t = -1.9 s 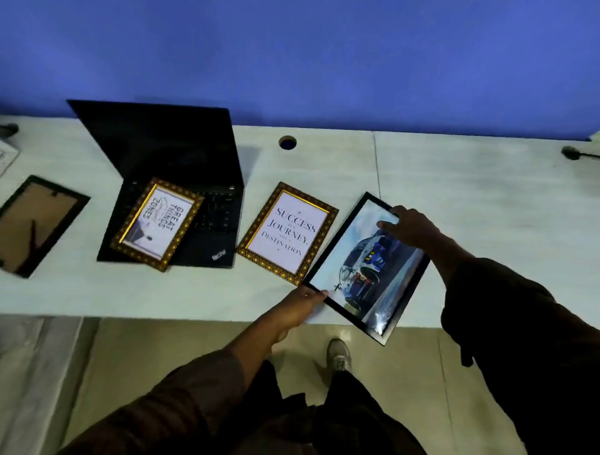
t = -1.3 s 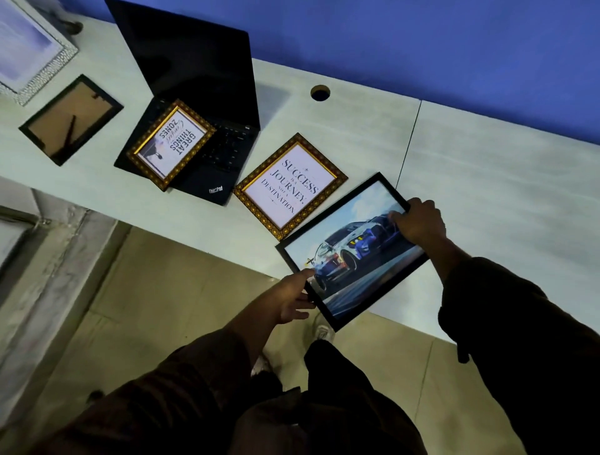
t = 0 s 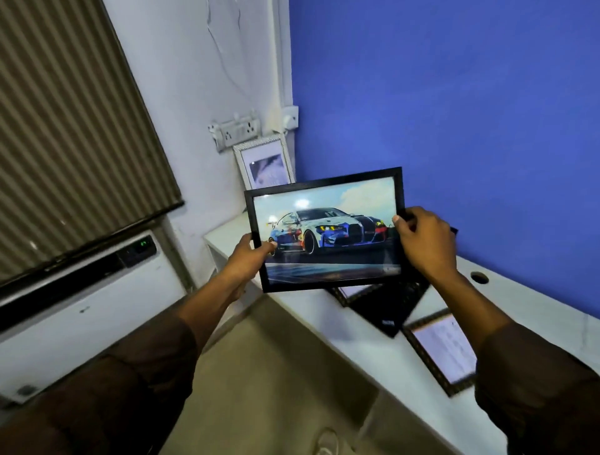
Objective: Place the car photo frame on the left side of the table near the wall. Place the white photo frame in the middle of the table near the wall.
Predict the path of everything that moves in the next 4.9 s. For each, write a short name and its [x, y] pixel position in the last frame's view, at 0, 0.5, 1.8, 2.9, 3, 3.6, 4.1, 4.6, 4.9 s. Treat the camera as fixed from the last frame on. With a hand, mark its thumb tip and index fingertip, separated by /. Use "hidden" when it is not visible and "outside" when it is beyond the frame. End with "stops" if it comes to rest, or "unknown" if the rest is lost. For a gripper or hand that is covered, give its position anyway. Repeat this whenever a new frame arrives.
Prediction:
black car photo frame: [327, 231] [322, 159] [365, 223] [364, 211] [363, 206] [337, 194] stops
white patterned Small Steps photo frame: [266, 169] [266, 169] [266, 169] [266, 169] [266, 169] [266, 169] [264, 173] [278, 163] [281, 158]
left hand: [274, 236]/[266, 230] [278, 146]/[273, 141] [325, 176]/[322, 175] [318, 184]/[307, 188] [311, 182]/[300, 187] [251, 193]/[241, 196] [257, 190]/[254, 198] [259, 170]/[260, 174] [272, 150]/[268, 156]
right hand: [395, 211]/[402, 209] [372, 129]/[380, 125] [368, 187]/[381, 190] [365, 166]/[385, 169] [357, 158]/[376, 159] [288, 159]/[298, 159] [285, 163]/[290, 165] [300, 157]/[303, 165] [310, 147]/[318, 147]

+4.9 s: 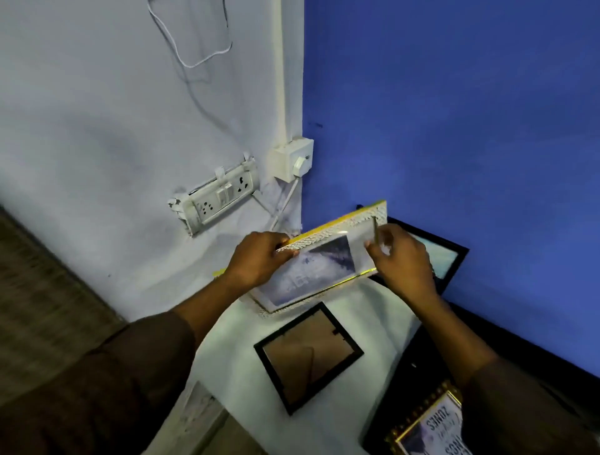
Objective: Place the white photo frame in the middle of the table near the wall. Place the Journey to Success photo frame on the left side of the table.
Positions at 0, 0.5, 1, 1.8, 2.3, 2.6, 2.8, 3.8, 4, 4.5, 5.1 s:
white patterned Small Steps photo frame: [314, 263] [358, 324] [495, 347] outside outside outside outside outside stops
gold Success is a Journey photo frame: hidden hidden outside outside outside outside outside outside outside outside [350, 361]
left hand: [297, 249]/[286, 254] [362, 302]/[360, 281] [406, 408]/[386, 362] outside outside outside outside outside outside outside [294, 388]/[301, 383]
right hand: [368, 242]/[377, 236] [393, 309]/[403, 291] outside outside outside outside outside outside outside outside [419, 352]/[410, 352]

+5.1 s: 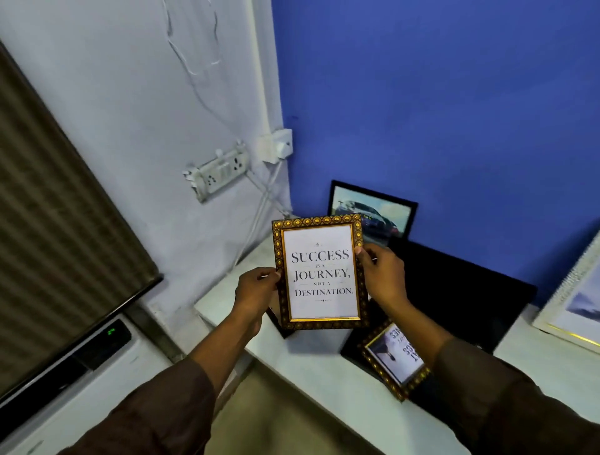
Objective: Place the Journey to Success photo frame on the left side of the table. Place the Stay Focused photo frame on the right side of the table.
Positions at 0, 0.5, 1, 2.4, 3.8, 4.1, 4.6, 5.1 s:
gold Success is a Journey photo frame: [320, 272] [287, 249] [261, 246] [241, 248] stops
dark brown Stay Focused photo frame: [278, 319] [278, 319] [278, 319] [278, 319] [303, 306] [303, 280] [318, 277] [373, 331]
left hand: [276, 275]/[281, 274] [260, 255]/[267, 249] [245, 252]/[241, 245] [243, 273]/[229, 283] [278, 287]/[266, 300] [307, 304]/[291, 280] [298, 281]/[306, 270] [345, 327]/[352, 314]
right hand: [356, 245]/[354, 251] [317, 222]/[316, 228] [286, 224]/[288, 219] [295, 258]/[300, 250] [315, 269]/[318, 276] [313, 246]/[316, 254] [352, 239]/[350, 256] [420, 320]/[403, 330]

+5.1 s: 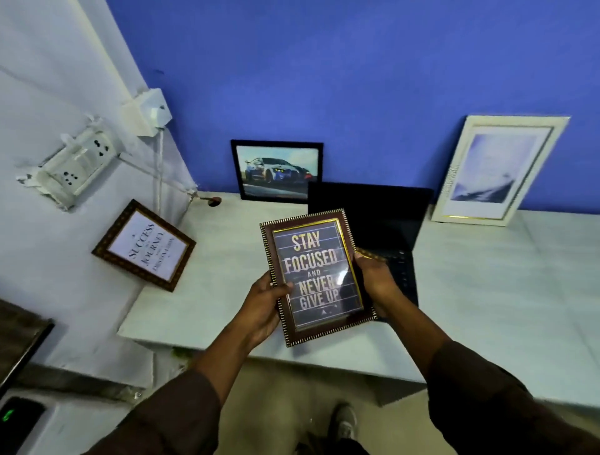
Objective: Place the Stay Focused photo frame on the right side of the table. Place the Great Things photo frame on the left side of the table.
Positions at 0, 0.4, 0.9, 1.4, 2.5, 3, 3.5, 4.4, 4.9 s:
dark brown Stay Focused photo frame: [317, 277] [437, 266] [525, 256] [522, 259] [526, 259] [526, 259] [526, 259] hidden hidden
gold Great Things photo frame: [339, 283] [339, 283] [339, 283] [339, 283] [344, 280] [343, 284] [339, 282] [269, 256] [245, 248]
left hand: [293, 285]/[295, 270] [393, 244]/[415, 258] [482, 216]/[501, 242] [486, 222]/[507, 237] [349, 270]/[359, 283] [328, 271]/[332, 281] [329, 260]/[317, 266] [225, 241]/[249, 247] [185, 220]/[222, 231]
right hand: [355, 251]/[343, 266] [500, 258]/[474, 271] outside/[567, 252] [585, 260]/[555, 260] [444, 286]/[423, 301] [373, 284]/[373, 291] [361, 279]/[359, 272] [294, 215]/[287, 215] [259, 195]/[250, 208]

